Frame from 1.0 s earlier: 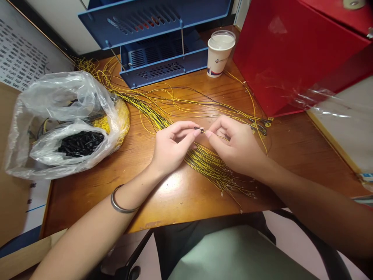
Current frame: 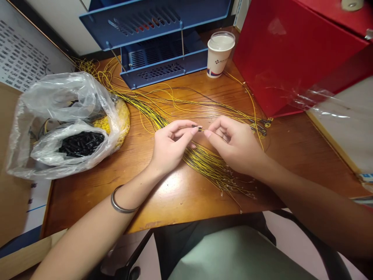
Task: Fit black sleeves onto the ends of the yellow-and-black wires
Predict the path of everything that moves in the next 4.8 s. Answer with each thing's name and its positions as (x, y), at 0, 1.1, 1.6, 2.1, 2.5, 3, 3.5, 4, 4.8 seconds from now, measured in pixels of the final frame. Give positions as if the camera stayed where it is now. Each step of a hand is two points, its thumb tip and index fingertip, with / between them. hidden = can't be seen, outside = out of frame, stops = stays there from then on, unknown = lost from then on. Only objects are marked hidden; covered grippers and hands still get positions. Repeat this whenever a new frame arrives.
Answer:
single yellow-and-black wire: (203, 130) (203, 130) (197, 128) (197, 128) (197, 129) (195, 130) (192, 131) (194, 125) (191, 128)
left hand: (202, 129)/(197, 128) (203, 130)/(196, 129) (202, 129)/(198, 129) (202, 129)/(198, 129) (204, 130)/(199, 130) (196, 124)/(197, 126) (187, 121)/(194, 128) (170, 115)/(185, 111) (198, 127)/(196, 132)

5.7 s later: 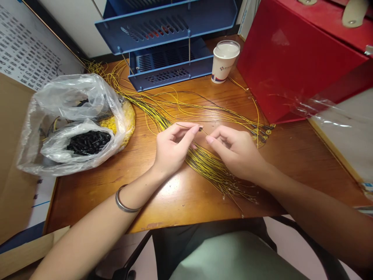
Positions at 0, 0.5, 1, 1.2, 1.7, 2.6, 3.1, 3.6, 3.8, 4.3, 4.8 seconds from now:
small black sleeve: (200, 129) (203, 133) (204, 133) (205, 135) (204, 133) (205, 135) stops
single yellow-and-black wire: (204, 133) (198, 130) stops
left hand: (202, 128)/(200, 128) (204, 131)/(202, 134) (204, 132)/(203, 132) (206, 134)/(206, 135) (204, 131)/(203, 132) (210, 133)/(205, 136) (207, 131)/(204, 135) (210, 133)/(206, 139) (210, 131)/(208, 137) stops

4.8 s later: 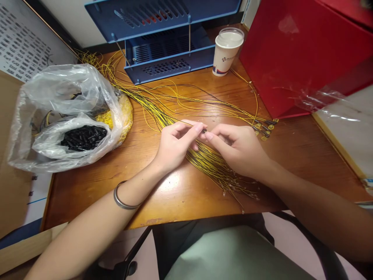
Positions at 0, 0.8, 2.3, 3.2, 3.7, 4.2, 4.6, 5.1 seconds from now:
right hand: (206, 135)/(210, 148) (204, 136)/(209, 149) (207, 134)/(204, 145) (205, 137)/(203, 148) (207, 136)/(204, 148) (206, 135)/(203, 145) (206, 136)/(207, 149) (205, 136)/(205, 146)

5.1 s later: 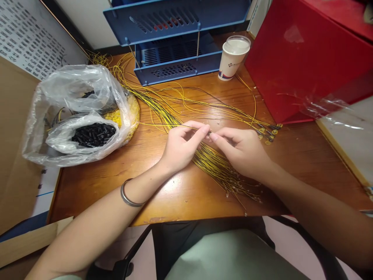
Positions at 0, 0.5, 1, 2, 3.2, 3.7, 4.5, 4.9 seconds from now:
single yellow-and-black wire: (201, 130) (202, 130) (202, 131) (202, 131) (201, 130) (201, 130) (203, 133) (212, 133)
right hand: (211, 137)/(210, 147) (211, 137)/(209, 147) (211, 138)/(210, 148) (211, 139)/(212, 151) (210, 139)/(212, 151) (213, 138)/(214, 145) (212, 139)/(216, 146) (214, 135)/(217, 140)

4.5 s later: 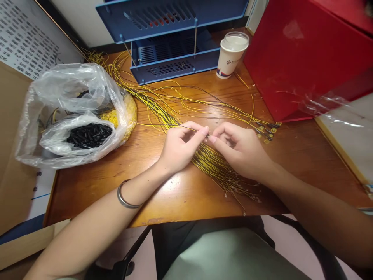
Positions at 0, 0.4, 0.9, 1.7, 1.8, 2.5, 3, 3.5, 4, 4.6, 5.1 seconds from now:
small black sleeve: (207, 135) (206, 132) (200, 129) (199, 126) (200, 127) (205, 132) (200, 127) (203, 132) (206, 135) (207, 135) (202, 130)
single yellow-and-black wire: (201, 132) (210, 132) (207, 131) (207, 129) (206, 130) (209, 133) (207, 129) (205, 132) (208, 135) (207, 134) (208, 130)
left hand: (212, 129)/(209, 137) (209, 124)/(207, 132) (205, 120)/(203, 128) (204, 118)/(200, 127) (204, 119)/(201, 127) (207, 126)/(206, 133) (202, 122)/(202, 129) (204, 126)/(208, 131) (206, 128)/(209, 132) (209, 130)/(210, 134) (204, 125)/(204, 131)
right hand: (211, 139)/(215, 146) (213, 134)/(215, 140) (212, 134)/(214, 138) (215, 131)/(216, 135) (214, 132)/(214, 138) (212, 136)/(212, 138) (213, 136)/(212, 140) (211, 138)/(211, 141) (208, 141)/(208, 145) (210, 138)/(210, 143) (214, 133)/(214, 135)

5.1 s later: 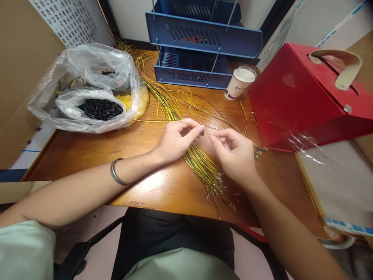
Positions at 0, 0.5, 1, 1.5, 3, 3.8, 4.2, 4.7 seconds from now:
small black sleeve: (203, 133) (205, 136) (197, 124) (197, 125) (207, 137) stops
left hand: (205, 128)/(204, 135) (207, 131)/(206, 136) (202, 116)/(198, 125) (201, 117)/(198, 125) (210, 137)/(208, 134) (209, 136)/(210, 136) stops

